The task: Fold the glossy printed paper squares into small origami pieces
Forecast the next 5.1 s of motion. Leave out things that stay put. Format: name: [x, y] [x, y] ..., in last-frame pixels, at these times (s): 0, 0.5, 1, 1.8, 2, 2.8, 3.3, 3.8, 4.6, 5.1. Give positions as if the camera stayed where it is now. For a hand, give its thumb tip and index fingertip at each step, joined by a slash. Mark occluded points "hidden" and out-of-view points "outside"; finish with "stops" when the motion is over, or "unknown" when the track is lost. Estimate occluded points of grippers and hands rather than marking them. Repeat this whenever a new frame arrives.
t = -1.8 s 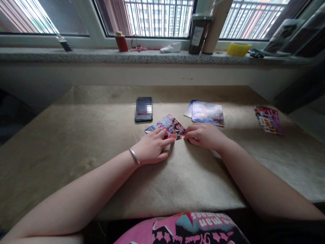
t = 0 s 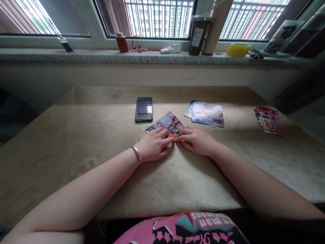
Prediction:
left hand: [171, 149]/[175, 141] [171, 148]/[175, 141] [168, 145]/[173, 142] [164, 145]/[166, 145] [162, 145]/[163, 146] [158, 146]/[159, 149] [156, 148]/[156, 149] [159, 148]/[160, 145] [166, 151]/[172, 140] [157, 143]/[166, 144]
right hand: [182, 142]/[176, 143] [181, 140]/[175, 143] [183, 140]/[176, 143] [184, 140]/[178, 143] [184, 140]/[178, 143] [185, 140]/[179, 144] [186, 140]/[181, 144] [188, 138]/[185, 143] [183, 140]/[176, 142] [192, 138]/[185, 143]

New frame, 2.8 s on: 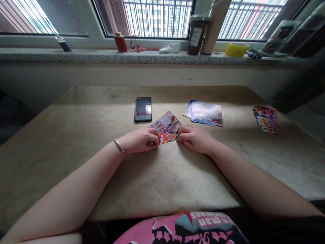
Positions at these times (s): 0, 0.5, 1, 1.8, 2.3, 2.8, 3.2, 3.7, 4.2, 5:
folded glossy printed paper square: [167, 128] [167, 130] [169, 128] [171, 125] [172, 127] [173, 129] [173, 129] [176, 131] [178, 133] [171, 135]
left hand: [156, 145]/[157, 148] [154, 148]/[154, 149] [157, 147]/[158, 144] [164, 150]/[170, 139] [155, 142]/[164, 143] [149, 140]/[160, 143] [150, 140]/[158, 143] [164, 144]/[170, 136] [162, 141]/[169, 137] [163, 139]/[165, 128]
right hand: [183, 139]/[178, 143] [184, 139]/[179, 143] [186, 138]/[183, 143] [181, 140]/[174, 141] [190, 137]/[183, 143] [198, 136]/[190, 142] [203, 135]/[196, 142] [201, 131]/[196, 137] [190, 130]/[184, 129] [181, 146]/[179, 140]

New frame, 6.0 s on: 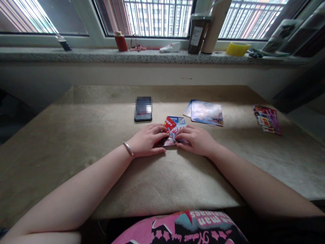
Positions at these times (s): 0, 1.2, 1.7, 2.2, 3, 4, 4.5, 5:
folded glossy printed paper square: [173, 130] [175, 129] [180, 130] [184, 129] [184, 129] [183, 129] [180, 127] [180, 129]
left hand: [165, 151]/[170, 136] [162, 141]/[168, 134] [166, 153]/[173, 137] [170, 159]/[177, 138] [168, 153]/[176, 139] stops
right hand: [177, 145]/[176, 140] [183, 141]/[181, 143] [188, 132]/[190, 137] [191, 129]/[193, 132] [190, 128]/[191, 130] [189, 127]/[191, 130] [178, 135]/[177, 135] [177, 135]/[180, 135]

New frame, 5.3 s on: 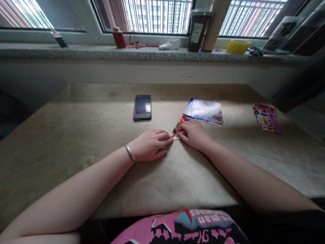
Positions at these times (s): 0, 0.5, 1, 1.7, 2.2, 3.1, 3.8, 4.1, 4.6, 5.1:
left hand: [167, 152]/[175, 141] [167, 148]/[174, 143] [165, 147]/[171, 141] [164, 146]/[173, 142] [166, 145]/[172, 143] [168, 144]/[173, 142] [164, 144]/[167, 147] [163, 143]/[168, 142] [165, 146]/[171, 143] [164, 146]/[170, 143]
right hand: [177, 133]/[180, 133] [177, 134]/[180, 134] [176, 136]/[178, 135] [175, 136]/[178, 136] [174, 135]/[177, 135] [174, 135]/[177, 135] [174, 136]/[178, 135] [174, 136]/[178, 135] [174, 137]/[174, 136] [174, 140]/[171, 141]

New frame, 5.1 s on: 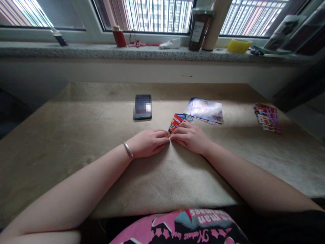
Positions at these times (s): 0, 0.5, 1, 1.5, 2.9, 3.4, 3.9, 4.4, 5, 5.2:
left hand: [165, 145]/[170, 143] [164, 145]/[170, 144] [164, 144]/[170, 143] [165, 144]/[170, 143] [162, 139]/[164, 140] [160, 136]/[166, 135] [155, 136]/[158, 137] [153, 137]/[153, 138] stops
right hand: [174, 140]/[171, 140] [174, 140]/[169, 141] [175, 139]/[171, 142] [177, 139]/[173, 141] [183, 134]/[180, 138] [179, 136]/[175, 137] [182, 135]/[181, 137] [188, 135]/[184, 138] [193, 135]/[189, 139] [194, 135]/[190, 139]

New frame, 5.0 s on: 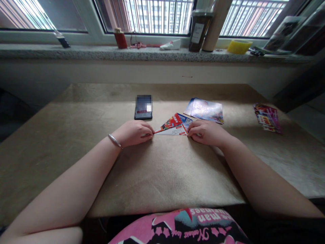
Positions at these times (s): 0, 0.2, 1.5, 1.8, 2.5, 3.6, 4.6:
folded glossy printed paper square: [175, 126] [175, 126] [168, 133] [170, 133] [170, 134] [170, 138] [170, 135]
left hand: [152, 136]/[153, 138] [152, 136]/[152, 138] [162, 142]/[168, 128] [165, 148]/[169, 128] [166, 143]/[169, 129] [168, 147]/[170, 127] [157, 134]/[158, 133]
right hand: [193, 135]/[189, 138] [194, 135]/[190, 139] [181, 133]/[175, 133] [181, 133]/[174, 124] [185, 124]/[179, 122] [179, 144]/[173, 136] [182, 139]/[177, 133]

